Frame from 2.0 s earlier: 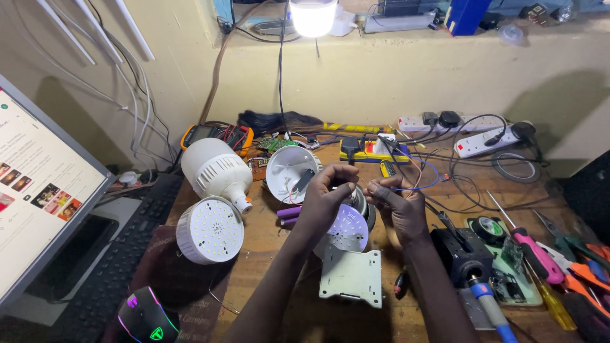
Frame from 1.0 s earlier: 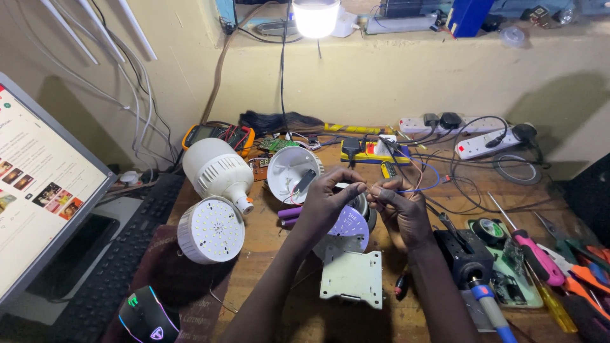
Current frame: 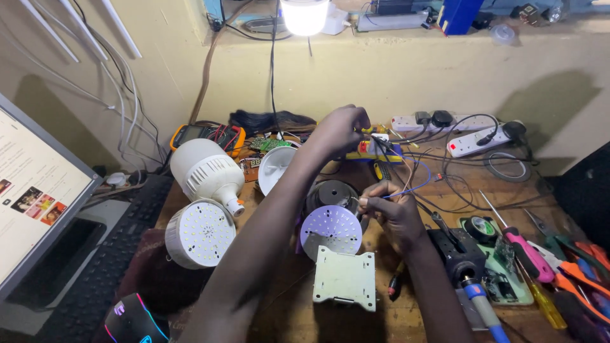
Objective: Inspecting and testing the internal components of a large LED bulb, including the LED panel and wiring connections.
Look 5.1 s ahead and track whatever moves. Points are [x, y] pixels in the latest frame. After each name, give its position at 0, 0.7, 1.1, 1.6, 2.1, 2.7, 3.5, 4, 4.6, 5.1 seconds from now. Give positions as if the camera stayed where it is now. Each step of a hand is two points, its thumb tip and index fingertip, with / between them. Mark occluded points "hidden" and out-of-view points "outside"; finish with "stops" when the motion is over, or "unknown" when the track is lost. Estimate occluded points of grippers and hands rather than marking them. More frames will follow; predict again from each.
round white LED panel: [331, 233] [331, 233] [331, 233] [331, 233] [331, 233] [331, 233] [331, 233] [331, 233] [328, 223] [328, 182]
blue and brown test wires: [405, 191] [398, 188] [396, 184] [397, 184] [400, 182] [402, 181] [403, 183] [394, 189] [398, 183] [391, 183]
left hand: [360, 133]/[364, 126] [363, 136]/[376, 134] [361, 140]/[370, 135] [366, 140]/[371, 131] [363, 138]/[370, 128] [366, 141]/[374, 125] [359, 136]/[371, 116] [319, 202]/[328, 182] [323, 211]/[324, 192] [307, 172]/[310, 163]
right hand: [362, 198]/[371, 195] [361, 211]/[363, 204] [373, 203]/[371, 199] [375, 202]/[374, 198] [375, 196]/[380, 188] [374, 196]/[383, 187] [368, 200]/[377, 188] [363, 206]/[362, 199] [368, 194]/[368, 191] [365, 191]/[365, 188]

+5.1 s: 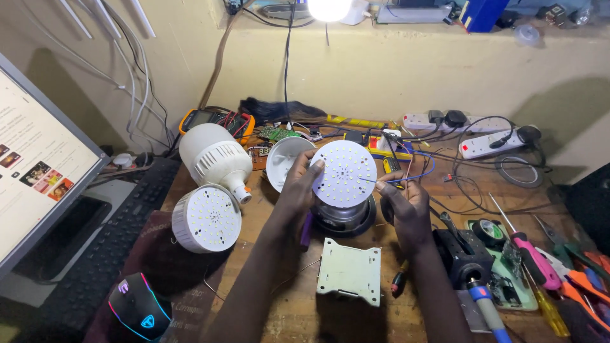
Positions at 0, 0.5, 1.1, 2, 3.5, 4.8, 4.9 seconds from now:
left hand: [321, 162]/[324, 153] [346, 176]/[344, 160] [347, 180]/[334, 157] [338, 174]/[329, 155] [337, 174]/[334, 159] [346, 178]/[336, 166] [344, 178]/[336, 166]
right hand: [379, 185]/[378, 182] [377, 183]/[377, 183] [372, 184]/[372, 185] [363, 181]/[367, 181] [359, 180]/[362, 186] [353, 182]/[359, 187] [354, 183]/[359, 189]

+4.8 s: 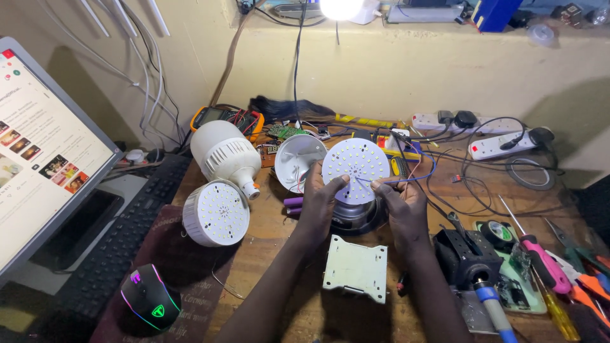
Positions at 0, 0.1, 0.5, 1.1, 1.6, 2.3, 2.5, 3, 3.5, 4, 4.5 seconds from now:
round white LED panel: [356, 171] [356, 171] [356, 171] [355, 171] [356, 171] [352, 172] [340, 170] [344, 173] [345, 174] [344, 172] [343, 180]
left hand: [353, 175]/[343, 163] [351, 175]/[343, 164] [348, 179]/[342, 163] [355, 179]/[344, 162] [357, 176]/[342, 164] [357, 173]/[341, 164] [344, 170]/[327, 163] [354, 175]/[338, 171] [353, 176]/[338, 171] [339, 183]/[321, 172] [349, 178]/[334, 172]
right hand: [361, 180]/[366, 185] [361, 181]/[366, 186] [366, 182]/[371, 187] [363, 181]/[368, 187] [359, 182]/[364, 187] [363, 182]/[366, 185] [386, 185]/[385, 181] [382, 184]/[393, 181] [383, 183]/[395, 180] [381, 181]/[396, 180] [387, 175]/[404, 174]

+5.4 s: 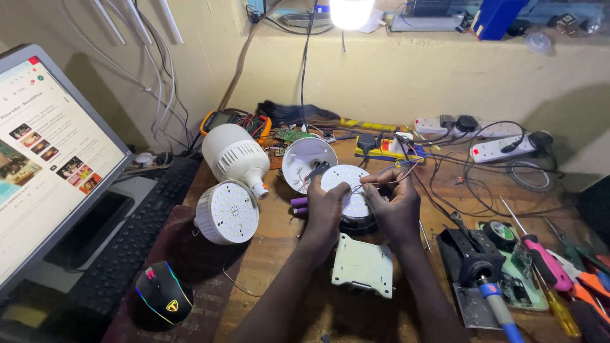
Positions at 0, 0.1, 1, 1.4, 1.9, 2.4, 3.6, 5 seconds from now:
round white LED panel: [347, 191] [347, 190] [347, 191] [346, 191] [345, 190] [343, 181] [346, 178] [353, 173]
blue and brown test wires: [401, 174] [402, 174] [401, 174] [398, 175] [398, 175] [393, 171] [394, 169] [417, 167]
left hand: [358, 190]/[345, 176] [351, 189]/[336, 175] [349, 189]/[336, 178] [348, 190]/[334, 176] [347, 188]/[335, 177] [353, 181]/[344, 171] [354, 178]/[344, 168] [359, 175]/[342, 167]
right hand: [365, 186]/[381, 183] [364, 187]/[379, 181] [363, 188]/[378, 183] [360, 189]/[375, 184] [361, 188]/[376, 184] [362, 179]/[378, 179] [366, 178]/[383, 179] [389, 173]/[391, 171]

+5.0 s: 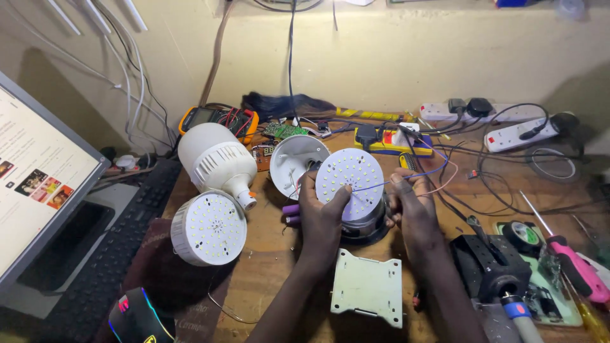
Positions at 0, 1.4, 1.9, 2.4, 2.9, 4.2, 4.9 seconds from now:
round white LED panel: [350, 184] [339, 174] [353, 193] [380, 165] [497, 165] [477, 188] [477, 188]
blue and brown test wires: [428, 174] [442, 196] stops
round black and silver speaker: [363, 222] [363, 222] [363, 222] [363, 222] [363, 222] [357, 213] [349, 219]
purple battery pack: [292, 214] [292, 214] [292, 214] [292, 214] [292, 214] [292, 214] [307, 222]
left hand: [357, 187]/[337, 176] [324, 197]/[295, 153] [330, 196]/[334, 195] [365, 187]/[344, 160] [350, 212]/[371, 176] [324, 203]/[338, 182] [286, 214]/[290, 191]
right hand: [394, 178]/[396, 174] [361, 184]/[366, 160] [371, 182]/[377, 176] [406, 170]/[406, 158] [527, 175]/[522, 166] [362, 208]/[371, 194] [377, 198]/[380, 186]

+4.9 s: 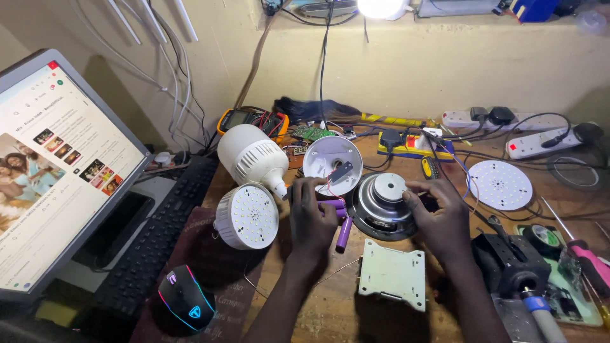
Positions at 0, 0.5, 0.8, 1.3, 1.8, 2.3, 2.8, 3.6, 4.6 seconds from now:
round black and silver speaker: [385, 203] [383, 210] [382, 213] [370, 218] stops
purple battery pack: [335, 215] [336, 216] [336, 215] [335, 202] [343, 190] [345, 182] [340, 191] [344, 211] [343, 227]
open white bulb housing: [333, 165] [333, 165] [330, 163] [328, 165] [333, 167] [333, 192] [331, 196] [334, 196] [338, 199]
left hand: [320, 205]/[325, 184] [334, 222]/[334, 199] [336, 219]/[336, 200] [339, 207]/[325, 185] [324, 199]/[321, 177] [336, 200]/[327, 177] [330, 195]/[326, 178] [334, 222]/[346, 217] [344, 232]/[342, 192]
right hand: [405, 192]/[408, 182] [404, 197]/[406, 187] [407, 196]/[409, 186] [381, 206]/[379, 191] [351, 201]/[355, 172] [364, 188]/[360, 167] [359, 188]/[355, 177] [368, 190]/[366, 177] [363, 195]/[364, 187]

